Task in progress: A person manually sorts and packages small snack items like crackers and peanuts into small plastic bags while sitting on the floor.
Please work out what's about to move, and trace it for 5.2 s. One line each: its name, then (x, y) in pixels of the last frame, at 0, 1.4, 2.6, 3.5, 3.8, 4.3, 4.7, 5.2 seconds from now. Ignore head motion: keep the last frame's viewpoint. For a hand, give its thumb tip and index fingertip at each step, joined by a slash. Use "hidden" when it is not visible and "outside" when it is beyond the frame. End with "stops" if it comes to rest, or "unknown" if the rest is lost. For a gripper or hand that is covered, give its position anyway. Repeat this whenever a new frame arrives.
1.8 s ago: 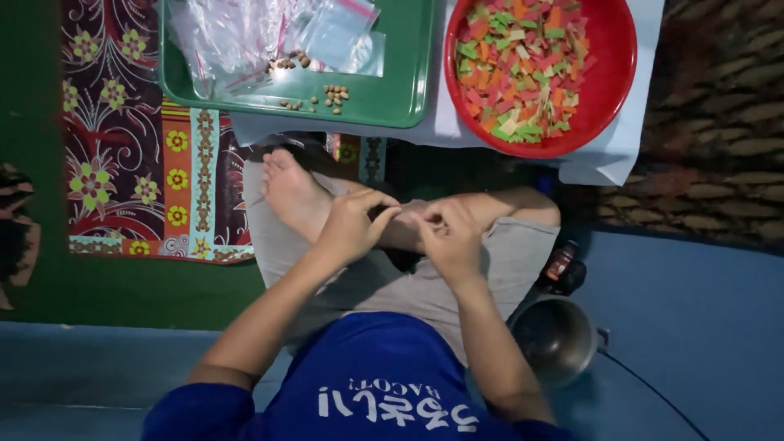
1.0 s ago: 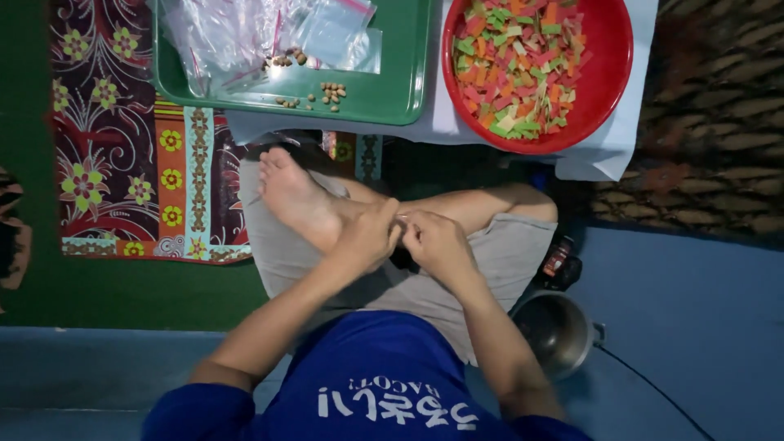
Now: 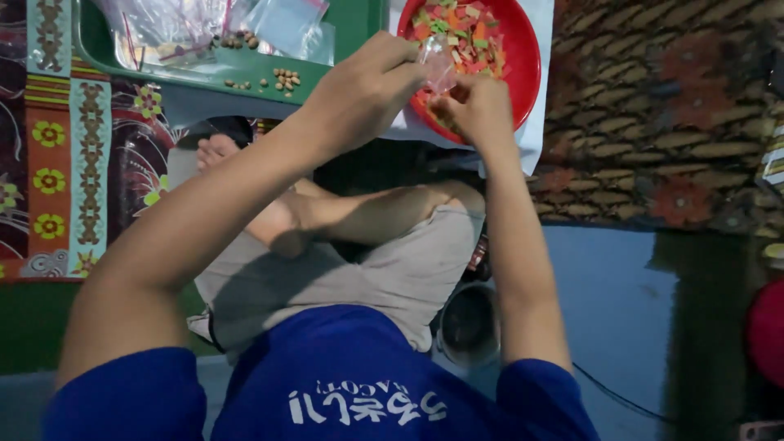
small clear zip bag: (436, 66) (447, 63) (418, 137) (417, 172) (687, 162) hidden hidden hidden
left hand: (416, 83)/(419, 77) (442, 63)/(446, 23) (408, 130)/(406, 121) (368, 185)/(369, 176) (336, 203)/(331, 196) (343, 205)/(338, 197) (342, 207)/(334, 199) (339, 205)/(327, 204)
right hand: (437, 103)/(455, 90) (463, 65)/(462, 51) (427, 133)/(431, 127) (439, 174)/(437, 174) (711, 187)/(710, 188) outside (433, 308)/(386, 294) unknown

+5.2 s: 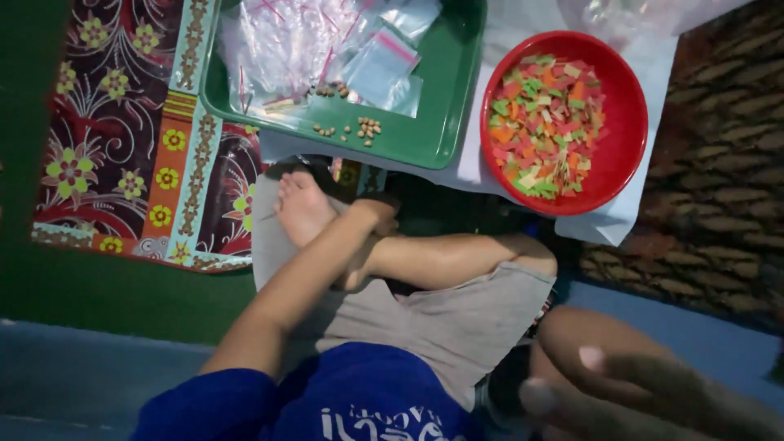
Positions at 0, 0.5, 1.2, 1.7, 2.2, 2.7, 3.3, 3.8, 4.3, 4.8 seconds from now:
small clear zip bag: hidden hidden hidden hidden outside (418, 208) (414, 186) (413, 185) (416, 187) (410, 193)
left hand: (401, 220)/(389, 218) (403, 218)/(392, 219) (394, 83)/(403, 70) (378, 17)/(382, 8) outside (407, 198)/(409, 195) (402, 186)/(393, 187) (408, 200)/(403, 201) (414, 197)/(409, 198) (407, 195)/(390, 198)

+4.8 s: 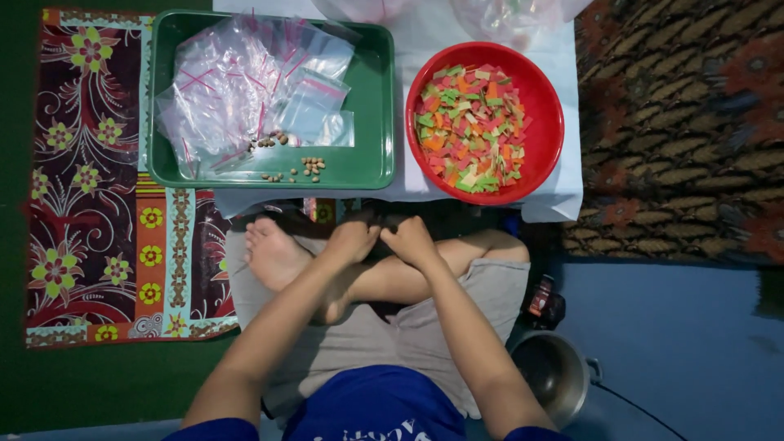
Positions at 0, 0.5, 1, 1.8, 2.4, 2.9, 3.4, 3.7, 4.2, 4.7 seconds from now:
small clear zip bag: (380, 225) (382, 236) (398, 201) (421, 125) (442, 111) (452, 120) (458, 120) (455, 124) (451, 133) (454, 143)
pinch of colorful crackers: hidden hidden hidden (480, 105) (488, 85) (466, 102) (463, 112) hidden hidden hidden
left hand: (378, 228)/(363, 235) (374, 249)/(371, 242) (384, 214)/(380, 214) (414, 125)/(409, 124) (436, 124)/(440, 81) (443, 123)/(439, 92) (451, 124)/(445, 99) (445, 123)/(443, 96) (442, 129)/(442, 112) (451, 146)/(444, 145)
right hand: (383, 228)/(392, 237) (389, 236)/(399, 247) (464, 188)/(464, 188) (482, 106)/(480, 104) (492, 102)/(482, 98) (473, 114)/(474, 103) (475, 117)/(480, 117) (462, 138)/(476, 113) (470, 137)/(469, 128) (468, 142)/(468, 138)

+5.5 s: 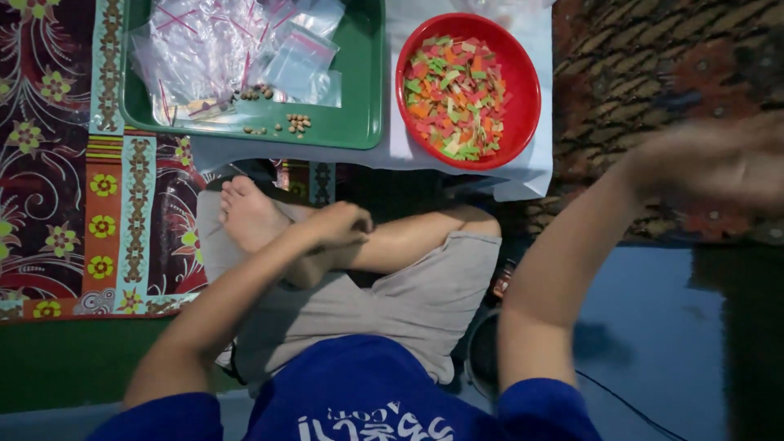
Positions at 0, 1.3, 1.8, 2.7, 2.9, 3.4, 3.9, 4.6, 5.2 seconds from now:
small clear zip bag: hidden hidden (304, 61) (378, 223) (379, 212) (367, 221) (369, 207) (374, 211) (376, 213)
right hand: (754, 124)/outside (385, 212)/(383, 211) (387, 220)/(385, 217) (391, 218)/(392, 213) (397, 208)/(400, 202) (377, 219)/(380, 214) (382, 209)/(397, 201) (366, 222)/(371, 217) (380, 221)/(379, 220)

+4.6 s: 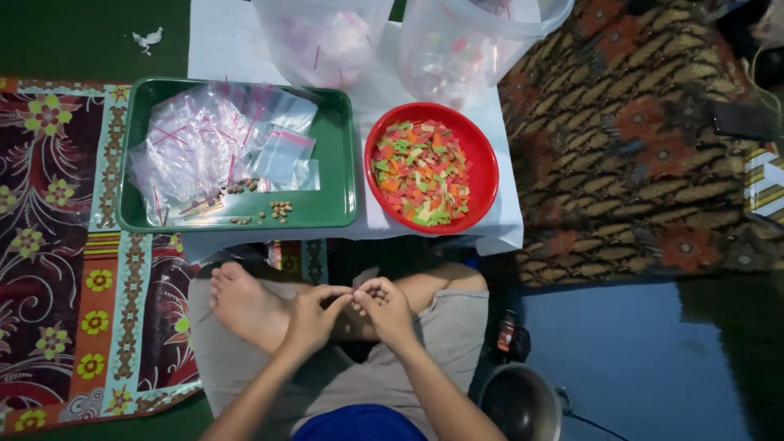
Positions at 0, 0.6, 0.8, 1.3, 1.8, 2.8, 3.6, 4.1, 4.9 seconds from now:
small clear zip bag: (361, 284) (363, 287) (367, 291) (349, 289) (356, 309) (369, 176) (396, 176) (405, 177) (407, 182)
pinch of colorful crackers: hidden hidden hidden hidden hidden hidden (431, 177) (412, 166) hidden
left hand: (349, 300)/(352, 294) (364, 303)/(362, 302) (364, 299)/(364, 303) (354, 308)/(353, 303) (350, 326)/(345, 313) (359, 190)/(351, 186) (388, 181)/(389, 176) (399, 186)/(393, 166) (403, 188)/(403, 153)
right hand: (355, 296)/(359, 291) (368, 294)/(367, 293) (371, 297)/(368, 301) (363, 302)/(361, 306) (363, 313)/(374, 312) (415, 205)/(422, 196) (435, 182)/(433, 171) (422, 174)/(421, 160) (416, 194)/(422, 171)

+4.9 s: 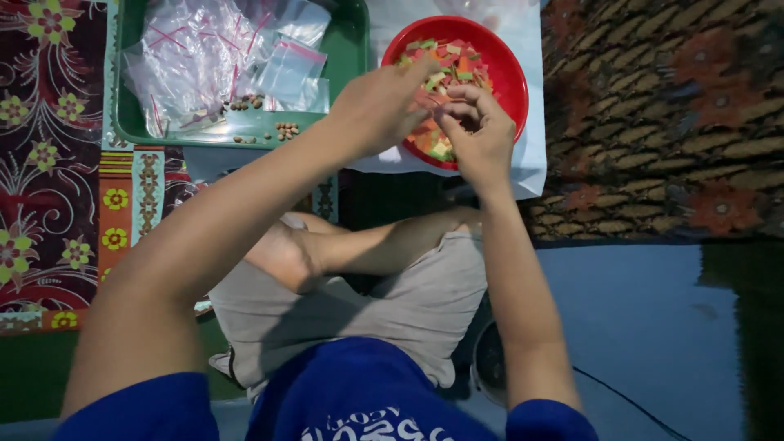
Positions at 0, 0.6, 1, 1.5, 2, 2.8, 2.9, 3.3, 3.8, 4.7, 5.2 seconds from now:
small clear zip bag: (431, 105) (402, 174) (377, 207) (425, 202) hidden hidden hidden hidden hidden hidden hidden
small clear zip bag: hidden hidden hidden hidden hidden hidden hidden hidden (291, 105) (369, 227) (371, 219)
left hand: (426, 112)/(430, 69) (395, 172)/(394, 164) (372, 197)/(369, 203) (347, 243)/(349, 227) (340, 245)/(337, 243) (351, 243)/(345, 238) (348, 203)/(339, 205) (279, 109)/(279, 111) (278, 120)/(271, 106) (352, 232)/(351, 220) (370, 221)/(359, 222)
right hand: (440, 120)/(450, 93) (407, 175)/(409, 165) (384, 202)/(384, 202) (467, 173)/(461, 183) (710, 75)/(687, 72) (372, 234)/(373, 232) (374, 234)/(373, 233) (379, 234)/(378, 231) (377, 236)/(377, 234) (366, 267)/(366, 223) (384, 222)/(384, 218)

